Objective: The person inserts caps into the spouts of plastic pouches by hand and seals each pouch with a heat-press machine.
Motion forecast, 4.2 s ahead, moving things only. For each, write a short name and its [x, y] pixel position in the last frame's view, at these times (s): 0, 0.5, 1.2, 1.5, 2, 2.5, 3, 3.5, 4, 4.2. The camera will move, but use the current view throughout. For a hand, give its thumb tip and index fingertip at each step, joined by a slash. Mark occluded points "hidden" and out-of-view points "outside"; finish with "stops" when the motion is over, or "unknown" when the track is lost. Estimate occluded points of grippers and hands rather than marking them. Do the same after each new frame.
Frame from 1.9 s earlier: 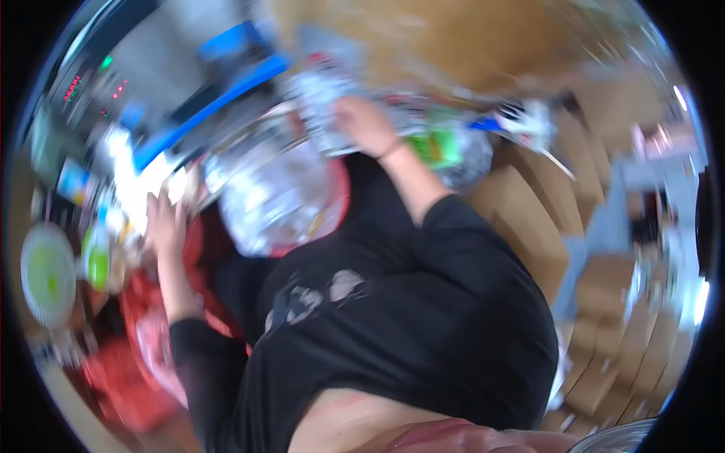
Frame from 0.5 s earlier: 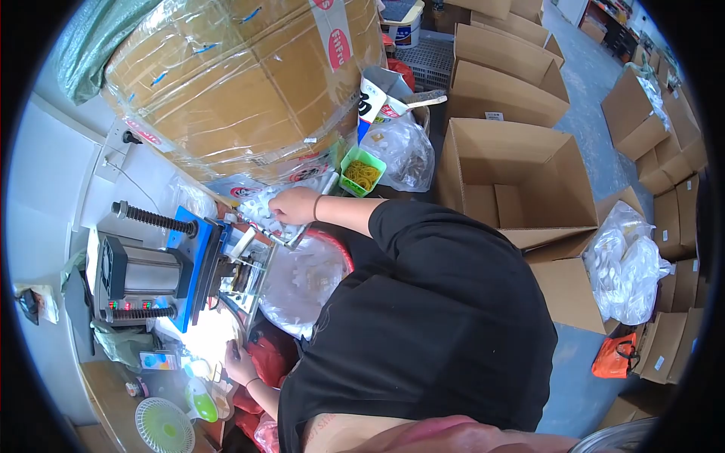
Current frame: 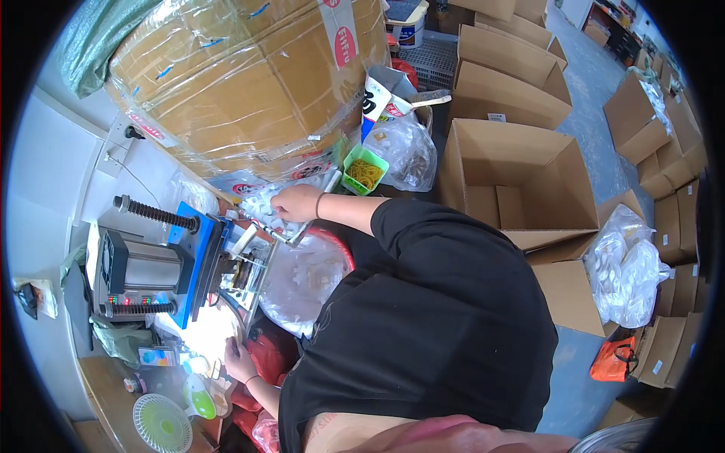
clear pouch with yellow label: hidden hidden hidden hidden hidden hidden hidden hidden [280, 304] [289, 289]
white plastic spout cap: hidden hidden hidden hidden hidden hidden hidden hidden [270, 224] [248, 284]
left hand: [238, 347]/[231, 340] [239, 348]/[231, 340] [237, 346]/[230, 340] [239, 347]/[231, 340] [240, 347]/[231, 340] [240, 347]/[231, 340] [239, 347]/[231, 340] [237, 347]/[229, 341] [276, 333]/[278, 331] [284, 318]/[288, 316]
right hand: [281, 216]/[282, 212] [280, 217]/[283, 211] [280, 216]/[283, 211] [281, 216]/[284, 211] [281, 217]/[284, 211] [281, 217]/[284, 211] [282, 217]/[284, 211] [282, 215]/[284, 210] [275, 235]/[278, 232] [247, 282]/[241, 279]

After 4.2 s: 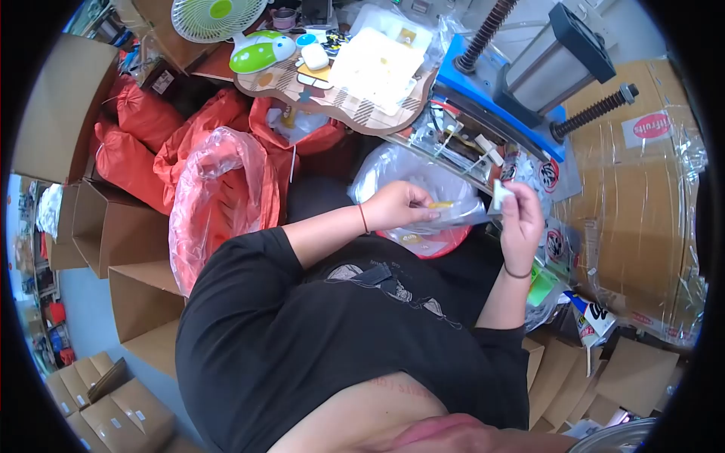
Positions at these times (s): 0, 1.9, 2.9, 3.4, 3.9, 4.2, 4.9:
clear pouch with yellow label: [451, 211] [443, 187] hidden hidden hidden hidden hidden
left hand: [433, 215]/[430, 216] [382, 100]/[384, 77] unknown
right hand: [505, 198]/[506, 188] [514, 201]/[517, 195] [514, 203]/[518, 202] stops

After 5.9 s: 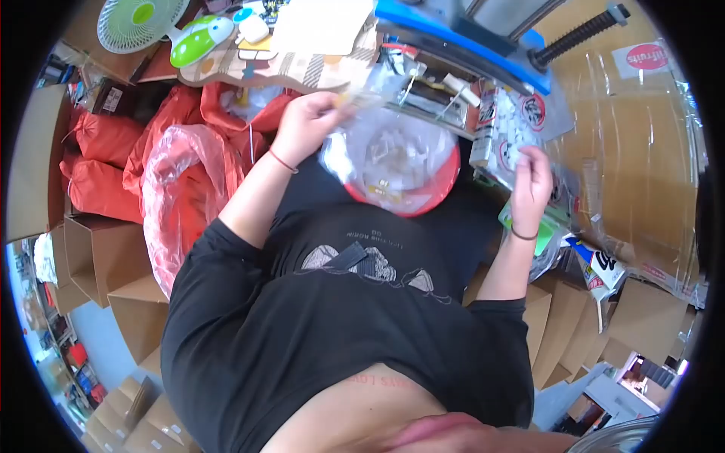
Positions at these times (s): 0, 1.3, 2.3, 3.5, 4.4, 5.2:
clear pouch with yellow label: [365, 100] [418, 133] hidden hidden hidden hidden
clear pouch with yellow label: hidden hidden [436, 180] [409, 145] hidden hidden
clear pouch with yellow label: hidden hidden hidden [393, 107] [422, 128] hidden
white plastic spout cap: hidden hidden hidden hidden [506, 140] [453, 105]
left hand: [350, 110]/[350, 108] [349, 39]/[332, 9] [430, 167]/[435, 172] [379, 123]/[376, 123] [422, 122]/[428, 121] [391, 126]/[384, 125]
right hand: [521, 158]/[518, 150] [512, 141]/[513, 126] [473, 133]/[467, 129] [467, 150]/[468, 135] [495, 139]/[501, 128] [450, 108]/[450, 102]

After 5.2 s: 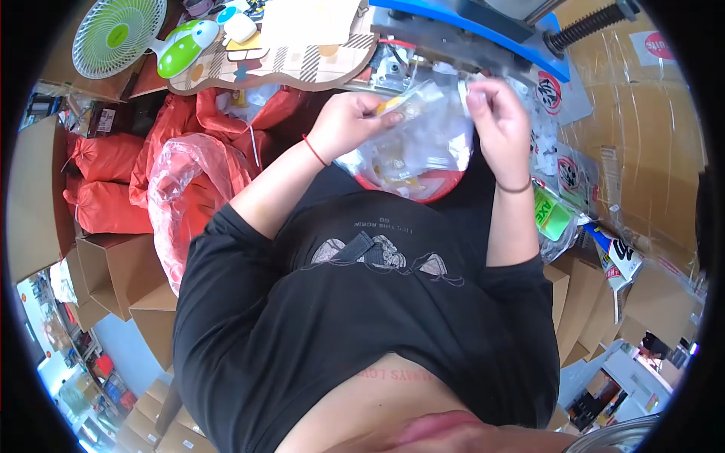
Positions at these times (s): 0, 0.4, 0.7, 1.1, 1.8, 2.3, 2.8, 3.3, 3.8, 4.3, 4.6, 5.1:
clear pouch with yellow label: [424, 120] [441, 164] [432, 133] [337, 119] [175, 298] [250, 210] [433, 155] [427, 119] [427, 119] hidden hidden hidden
clear pouch with yellow label: hidden hidden hidden hidden hidden hidden hidden hidden [335, 69] [436, 145] [443, 163] [428, 115]
white plastic spout cap: [466, 96] hidden hidden hidden hidden [429, 161] [458, 110] hidden hidden hidden hidden hidden
white plastic spout cap: hidden hidden hidden hidden hidden hidden hidden hidden [515, 129] [461, 107] [468, 118] hidden
left hand: [399, 121]/[391, 118] [440, 163]/[449, 161] [429, 141]/[438, 138] [331, 122]/[340, 122] [232, 312]/[285, 334] [252, 148]/[294, 186] [423, 158]/[426, 160] [427, 111]/[433, 110] [339, 87]/[343, 72] [428, 136]/[432, 141] [442, 156]/[448, 154] [361, 30]/[333, 12]
right hand: [463, 100]/[462, 93] [494, 109]/[493, 93] [506, 133]/[504, 121] [442, 176]/[432, 173] [409, 173]/[401, 166] [427, 167]/[425, 159] [463, 108]/[455, 103] [510, 126]/[514, 112] [512, 131]/[513, 121] [464, 106]/[461, 102] [501, 113]/[497, 100] [511, 137]/[514, 117]

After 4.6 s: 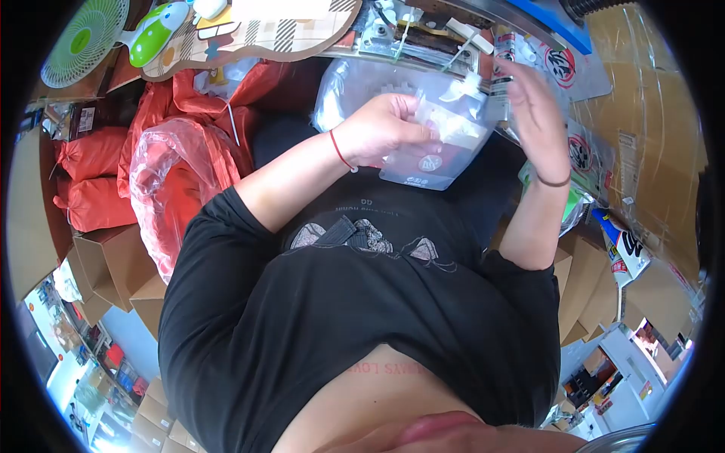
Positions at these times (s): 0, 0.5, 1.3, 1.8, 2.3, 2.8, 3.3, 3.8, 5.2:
clear pouch with yellow label: [439, 136] [422, 82] hidden hidden hidden hidden hidden hidden hidden
clear pouch with yellow label: hidden hidden [434, 113] [423, 87] [421, 89] hidden hidden hidden hidden
clear pouch with yellow label: hidden hidden hidden hidden [310, 41] [437, 133] [449, 145] [422, 84] hidden
white plastic spout cap: hidden hidden hidden hidden [543, 101] [479, 88] [485, 103] hidden hidden
white plastic spout cap: hidden hidden hidden hidden hidden hidden hidden [504, 103] [437, 23]
left hand: [436, 131]/[444, 128] outside [418, 115]/[422, 123] [420, 70]/[425, 68] [307, 60]/[311, 37] [427, 119]/[430, 127] [449, 132]/[452, 136] [415, 62]/[411, 53] [423, 85]/[432, 78]
right hand: [508, 83]/[502, 68] [517, 109]/[521, 87] [475, 65]/[478, 67] [517, 105]/[515, 80] [540, 102]/[544, 96] [487, 77]/[479, 71] [495, 95]/[485, 89] [496, 106]/[499, 88] [519, 100]/[521, 75]

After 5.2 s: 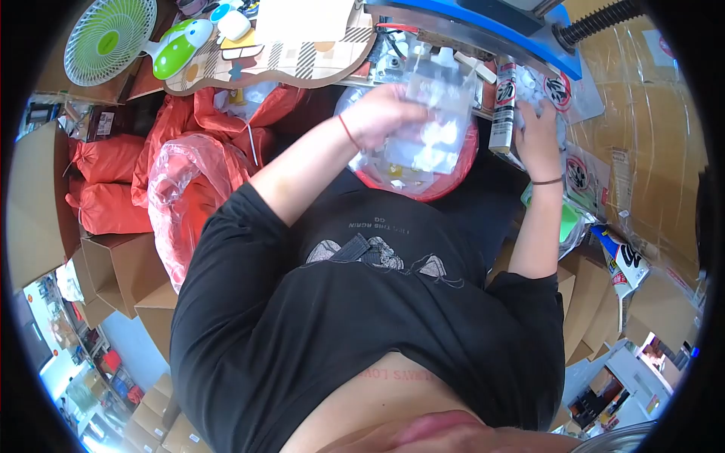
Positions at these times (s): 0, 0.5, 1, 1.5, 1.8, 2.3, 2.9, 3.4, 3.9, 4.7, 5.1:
clear pouch with yellow label: hidden hidden hidden hidden hidden hidden hidden [319, 67] [442, 147] [435, 118] [427, 130]
white plastic spout cap: [445, 58] [433, 68] [389, 104] hidden hidden hidden hidden hidden hidden hidden hidden
white plastic spout cap: hidden hidden hidden hidden hidden hidden hidden [538, 119] [484, 108] hidden hidden
left hand: [433, 115]/[441, 108] [351, 81]/[348, 44] [165, 377]/[93, 340] [147, 335]/[60, 249] [122, 291]/[36, 172] unknown
right hand: [520, 126]/[521, 102] [521, 121]/[524, 107] [517, 120]/[520, 109] [520, 123]/[522, 110] [520, 123]/[523, 110] [520, 123]/[522, 111] [522, 124]/[526, 112] [534, 121]/[538, 107] [499, 119]/[493, 103] [532, 124]/[532, 114] [536, 125]/[539, 115]

